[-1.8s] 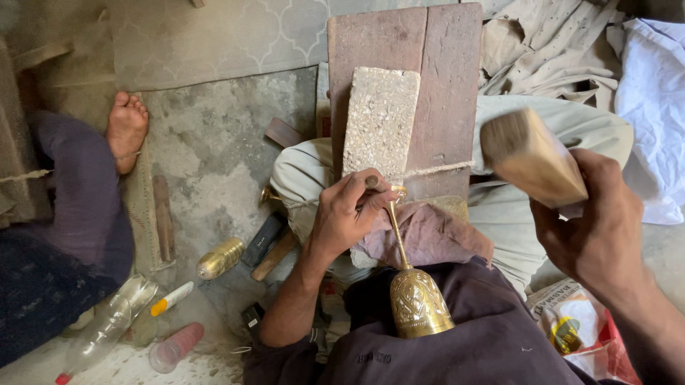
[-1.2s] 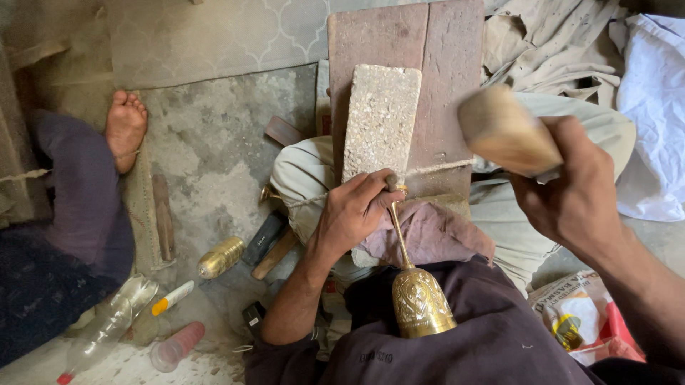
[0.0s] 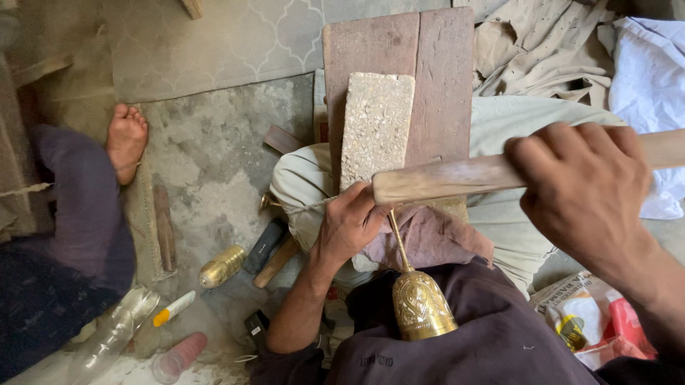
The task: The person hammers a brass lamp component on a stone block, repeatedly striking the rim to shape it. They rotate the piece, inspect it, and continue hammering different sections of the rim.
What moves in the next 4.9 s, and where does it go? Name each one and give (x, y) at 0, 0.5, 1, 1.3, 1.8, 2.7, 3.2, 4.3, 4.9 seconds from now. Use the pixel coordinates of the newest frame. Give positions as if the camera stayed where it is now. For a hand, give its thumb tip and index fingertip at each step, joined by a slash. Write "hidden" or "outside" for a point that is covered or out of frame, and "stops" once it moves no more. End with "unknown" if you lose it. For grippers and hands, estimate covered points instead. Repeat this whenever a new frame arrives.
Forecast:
wooden mallet stick: (524, 171) (522, 170) (515, 164) (515, 167) (525, 173) (583, 144) (438, 308) (527, 191) (546, 167)
small metal chisel: (382, 191) (384, 191) (385, 190) hidden hidden (404, 185) (352, 169) (408, 197) (406, 185)
left hand: (395, 203)/(391, 184) (393, 201)/(389, 185) (396, 202)/(391, 183) (399, 202)/(389, 183) (404, 205)/(403, 179) (398, 202)/(402, 178) (368, 181)/(357, 165) (408, 209)/(406, 192) (408, 203)/(406, 175)
right hand: (536, 172)/(526, 147) (539, 170)/(525, 148) (534, 172)/(531, 153) (539, 172)/(540, 148) (540, 179)/(548, 167) (531, 182)/(543, 170) (464, 345)/(465, 293) (532, 210)/(538, 170) (561, 195)/(578, 169)

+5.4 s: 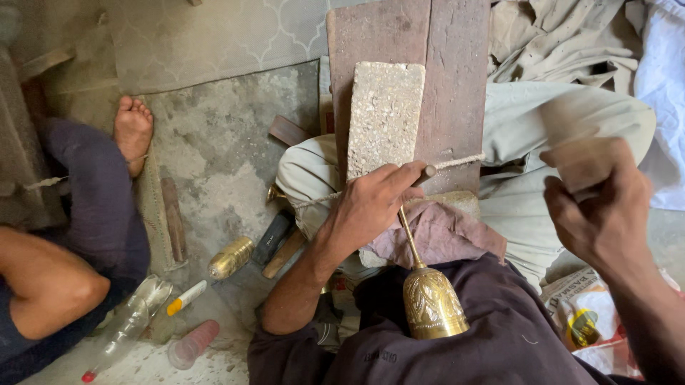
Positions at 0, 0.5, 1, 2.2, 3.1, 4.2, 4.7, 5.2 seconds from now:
engraved brass goblet: (429, 287) (430, 286) (431, 285) (430, 287) (426, 288) (415, 280) stops
wooden mallet stick: (578, 152) (560, 144) (561, 157) (551, 160) (558, 173) (455, 322) (565, 159) (556, 154)
small metal chisel: (425, 173) (425, 173) (420, 184) (423, 178) (430, 177) (360, 162) (403, 188) (358, 177)
left hand: (418, 197)/(421, 169) (408, 195)/(420, 168) (419, 200)/(417, 174) (421, 200)/(419, 172) (421, 201)/(430, 170) (375, 177)/(365, 153) (408, 202)/(404, 179) (380, 189)/(369, 174)
right hand: (555, 175)/(569, 150) (548, 185)/(556, 160) (571, 176)/(582, 153) (565, 180)/(579, 158) (563, 176)/(572, 166) (466, 340)/(451, 295) (521, 229)/(537, 196) (544, 189)/(575, 162)

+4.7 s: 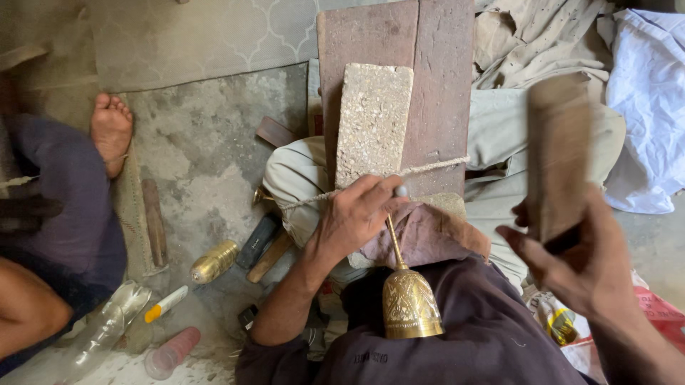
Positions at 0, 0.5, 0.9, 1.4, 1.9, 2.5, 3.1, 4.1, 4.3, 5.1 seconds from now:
wooden mallet stick: (559, 166) (550, 162) (522, 173) (522, 176) (510, 167) (525, 165) (521, 165) (595, 146) (537, 161) (540, 177)
small metal chisel: (400, 191) (356, 179) (369, 196) (367, 188) (389, 184) (394, 184) hidden (407, 184) (404, 178) (382, 182)
left hand: (405, 205)/(401, 182) (377, 192)/(367, 176) (385, 205)/(375, 186) (385, 200)/(376, 182) (395, 199)/(392, 175) (398, 198)/(392, 177) (401, 196)/(392, 176) (397, 195)/(406, 173) (389, 195)/(406, 173) (397, 191)/(389, 174)
right hand: (516, 233)/(532, 201) (537, 195)/(567, 169) (542, 204)/(541, 144) (538, 179)/(525, 137) (529, 171)/(511, 132) (533, 167)/(528, 140) (535, 151)/(542, 135) (534, 166)/(544, 150) (543, 165)/(544, 145) (543, 186)/(541, 168)

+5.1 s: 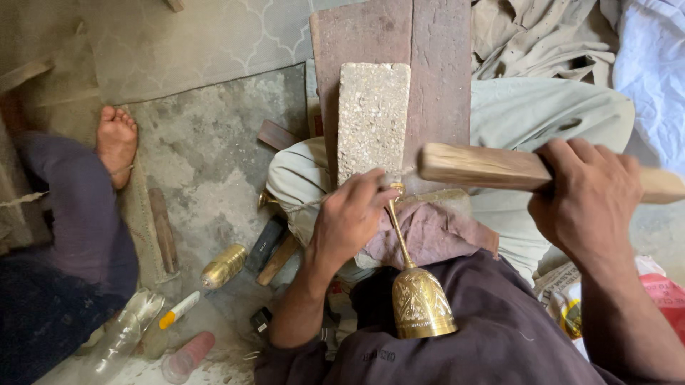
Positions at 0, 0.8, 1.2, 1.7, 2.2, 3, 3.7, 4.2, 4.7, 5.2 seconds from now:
engraved brass goblet: (417, 287) (398, 304) (315, 296) (176, 224) (210, 208) stops
wooden mallet stick: (546, 173) (507, 177) stops
small metal chisel: (383, 183) (368, 257) (258, 242) (165, 230) (226, 229) hidden hidden hidden (218, 188) hidden
plain brass cup: hidden (297, 278) (297, 278) (297, 278) (297, 278) (297, 278) (309, 277) (256, 268) (453, 209) (452, 120)
dark grey rag: hidden (270, 306) (270, 306) (270, 306) (270, 306) (270, 306) (270, 306) (270, 306) (270, 306) (256, 217)
left hand: (399, 192)/(390, 175) (389, 265)/(398, 260) (286, 270)/(300, 250) (157, 207)/(159, 203) (220, 218)/(206, 217) (218, 247)/(187, 250) (298, 270)/(293, 273) (276, 265)/(234, 256) (226, 174)/(220, 165) (283, 194)/(279, 189)
right hand: (549, 186)/(547, 167) (431, 367)/(389, 309) (425, 329)/(405, 254) (424, 287)/(420, 237) (426, 272)/(423, 227) (441, 253)/(436, 212) (481, 228)/(486, 186) (442, 242)/(438, 198) (429, 238)/(450, 167) (427, 141)/(475, 90)

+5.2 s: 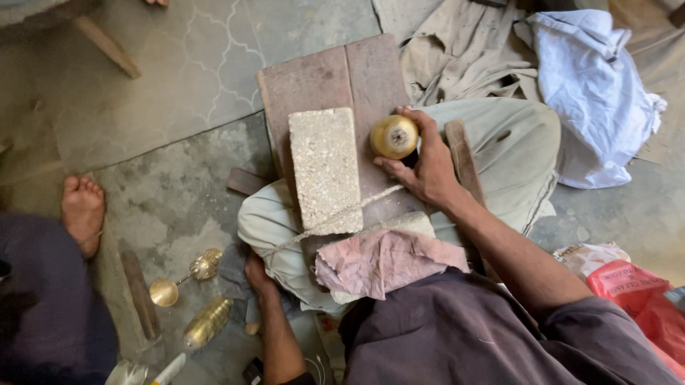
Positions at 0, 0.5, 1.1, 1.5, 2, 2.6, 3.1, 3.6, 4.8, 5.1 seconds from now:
brass stem with round foot: hidden hidden (314, 238) (423, 156) (443, 85) (428, 110) (429, 117) (422, 121) (417, 122) (426, 115)
dark grey rag: (236, 273) (249, 277) stops
left hand: (260, 244)/(255, 240) (244, 239)/(246, 232) (294, 248)/(276, 239) (388, 140)/(404, 116) (377, 107)/(376, 76) (391, 141)/(390, 95) (389, 138)/(392, 99) (385, 133)/(396, 103) (396, 136)/(400, 103) (398, 140)/(399, 104)
right hand: (378, 160)/(407, 107) (453, 158)/(498, 109) (404, 258)/(389, 218) (420, 203)/(410, 179) (403, 117)/(405, 105) (398, 126)/(398, 112) (400, 133)/(403, 119) (398, 140)/(403, 113) (402, 129)/(412, 110) (415, 123)/(443, 89)

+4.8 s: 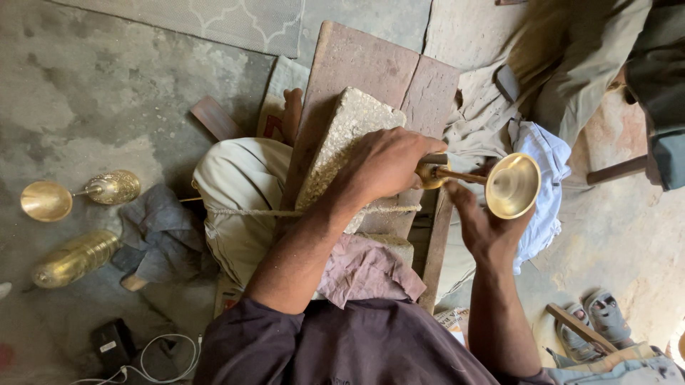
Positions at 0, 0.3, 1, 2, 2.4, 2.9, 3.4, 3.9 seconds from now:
small metal chisel: hidden hidden hidden hidden (425, 158) (401, 179) (426, 229) (404, 205)
plain brass cup: (432, 170) (432, 170) (431, 167) (436, 168) (446, 204) (424, 230) (413, 255) (415, 256)
brass stem with round foot: (479, 180) (482, 176) (480, 177) (498, 186) (559, 242) (509, 282) (485, 304) (487, 328)
left hand: (425, 175)/(447, 149) (423, 178)/(445, 149) (420, 178)/(438, 157) (435, 183)/(441, 166) (421, 191)/(437, 157) (420, 207)/(410, 192) (440, 279)/(436, 227) (402, 215)/(413, 218)
right hand: (461, 177)/(478, 165) (473, 178)/(503, 163) (455, 178)/(467, 154) (466, 180)/(474, 175) (529, 232)/(525, 229) (467, 323)/(514, 321) (488, 293)/(479, 279) (509, 368)/(521, 364)

